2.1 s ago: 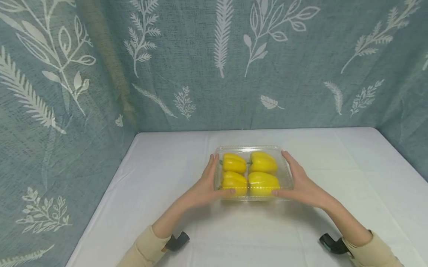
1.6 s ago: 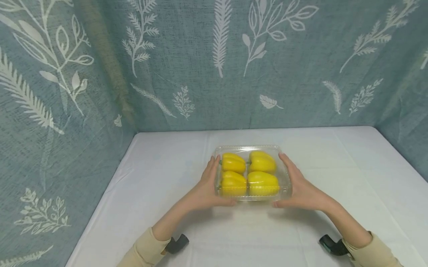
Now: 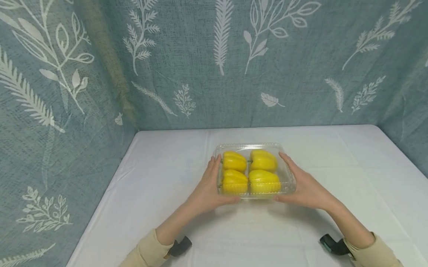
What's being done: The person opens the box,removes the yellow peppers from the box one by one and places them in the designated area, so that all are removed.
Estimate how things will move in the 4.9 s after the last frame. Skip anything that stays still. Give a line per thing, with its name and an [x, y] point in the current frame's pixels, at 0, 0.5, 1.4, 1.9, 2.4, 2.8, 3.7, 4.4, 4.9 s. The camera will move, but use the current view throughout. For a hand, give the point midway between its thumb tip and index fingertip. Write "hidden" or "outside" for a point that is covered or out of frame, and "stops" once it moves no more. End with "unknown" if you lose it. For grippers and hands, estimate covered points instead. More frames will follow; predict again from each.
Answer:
left hand: [217, 174] [218, 172] [219, 170] [214, 170] [212, 171] [211, 172] [209, 172] stops

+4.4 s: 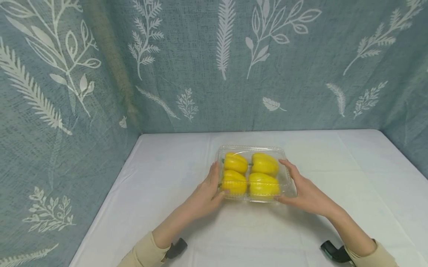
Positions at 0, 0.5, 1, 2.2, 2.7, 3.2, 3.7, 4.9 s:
right hand: [263, 177] [263, 178] [263, 178] [266, 179] [267, 181] [268, 177] [269, 163] [270, 136]

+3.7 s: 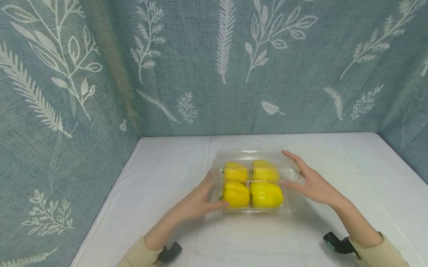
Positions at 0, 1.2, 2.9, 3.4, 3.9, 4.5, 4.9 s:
right hand: [268, 165] [270, 138] [263, 149] unknown

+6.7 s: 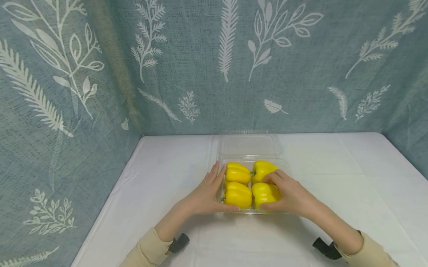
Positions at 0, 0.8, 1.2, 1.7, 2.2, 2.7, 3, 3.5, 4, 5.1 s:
yellow bell pepper: [268, 196] [269, 196] [268, 196] [268, 195] [269, 193] [271, 192] [272, 190] [277, 182] [285, 172] [300, 158]
right hand: [248, 195] [247, 194] [247, 194] [248, 193] [252, 190] [253, 186] [256, 183] [263, 175] [274, 164] [292, 151]

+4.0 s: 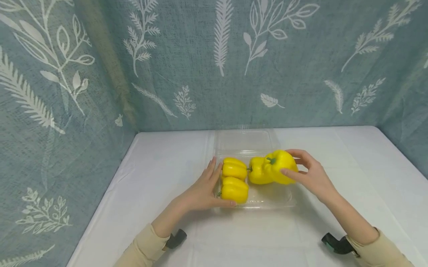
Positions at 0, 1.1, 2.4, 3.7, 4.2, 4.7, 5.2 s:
yellow bell pepper: [281, 167] [296, 153] stops
right hand: [270, 160] [288, 146] [288, 142] [282, 143] [284, 143] [285, 144] [282, 147]

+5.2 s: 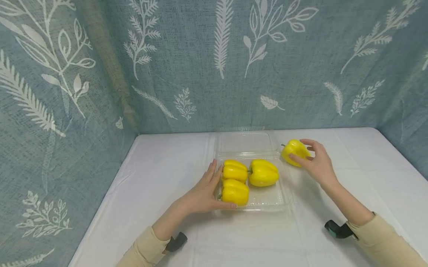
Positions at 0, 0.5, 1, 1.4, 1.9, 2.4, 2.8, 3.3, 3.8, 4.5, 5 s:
right hand: [282, 148] [268, 155] [256, 163] [253, 170] [249, 171] [247, 172] [248, 171] [248, 172] [248, 172] [250, 171] [256, 166]

